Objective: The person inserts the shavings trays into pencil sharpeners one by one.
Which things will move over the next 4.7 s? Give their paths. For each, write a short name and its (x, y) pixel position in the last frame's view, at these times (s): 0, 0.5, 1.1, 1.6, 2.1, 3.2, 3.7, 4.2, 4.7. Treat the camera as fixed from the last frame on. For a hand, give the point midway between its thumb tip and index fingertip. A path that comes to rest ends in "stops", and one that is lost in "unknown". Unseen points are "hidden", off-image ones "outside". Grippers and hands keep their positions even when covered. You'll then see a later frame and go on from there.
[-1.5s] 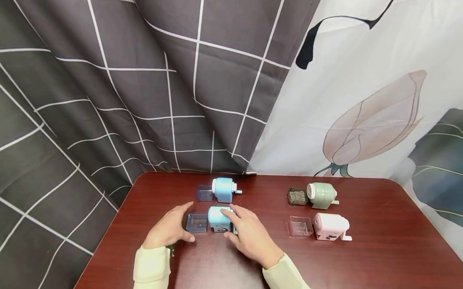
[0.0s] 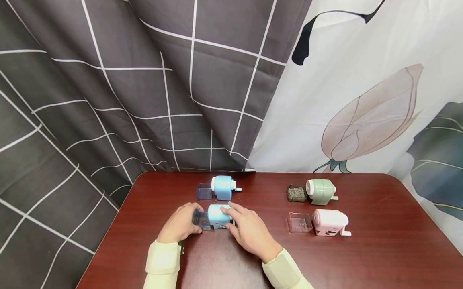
left hand: (204, 224) (207, 222) (215, 220) (212, 220) (212, 220) (216, 222) stops

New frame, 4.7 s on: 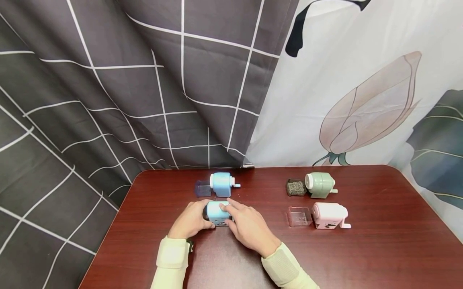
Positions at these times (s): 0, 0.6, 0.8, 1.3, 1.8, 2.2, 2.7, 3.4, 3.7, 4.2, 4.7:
left hand: (217, 218) (217, 215) (212, 209) (231, 188) (285, 203) (288, 217) (298, 219) (300, 219) (302, 218) (305, 218) (309, 217)
right hand: (225, 215) (227, 214) (232, 210) (282, 195) (317, 204) (331, 209) (328, 213) stops

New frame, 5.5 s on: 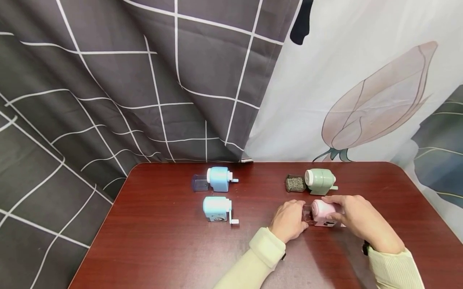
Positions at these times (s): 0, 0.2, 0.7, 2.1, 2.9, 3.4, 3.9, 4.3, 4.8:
left hand: (310, 214) (311, 214) (312, 214) (318, 219) (318, 218) (319, 218) (311, 206) (293, 183) (295, 177)
right hand: (328, 210) (328, 210) (328, 211) (327, 211) (328, 211) (328, 210) (328, 209) (327, 201) (331, 175)

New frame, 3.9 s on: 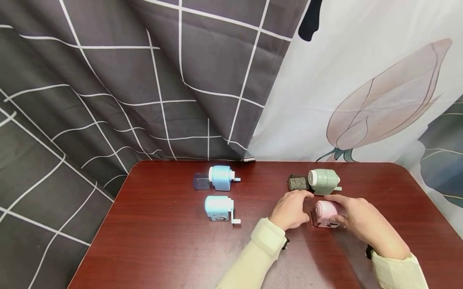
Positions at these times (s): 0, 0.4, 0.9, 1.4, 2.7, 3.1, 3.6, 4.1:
left hand: (315, 207) (297, 183) (298, 177) (300, 182) (307, 183) (309, 183) (312, 184) (313, 184)
right hand: (332, 210) (331, 202) (336, 176) (332, 179) stops

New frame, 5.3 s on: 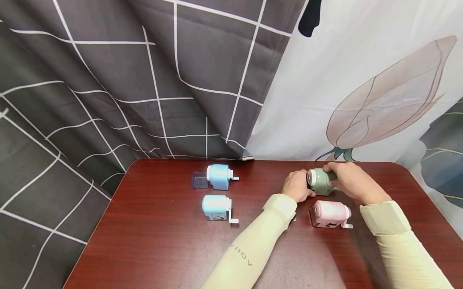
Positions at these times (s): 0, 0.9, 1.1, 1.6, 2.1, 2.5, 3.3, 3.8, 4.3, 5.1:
left hand: (316, 185) (317, 185) (318, 185) (317, 186) (318, 186) (309, 183) (233, 173) (185, 180) (194, 181) (199, 182)
right hand: (331, 179) (332, 179) (332, 179) (331, 179) (331, 179) (331, 178) (305, 177) (254, 184) (232, 177) (227, 177)

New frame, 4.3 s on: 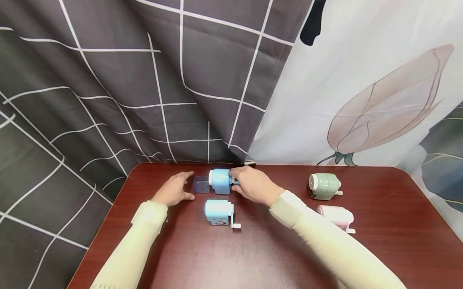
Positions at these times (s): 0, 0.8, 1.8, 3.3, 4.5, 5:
left hand: (196, 185) (201, 186) (207, 184) (216, 185) stops

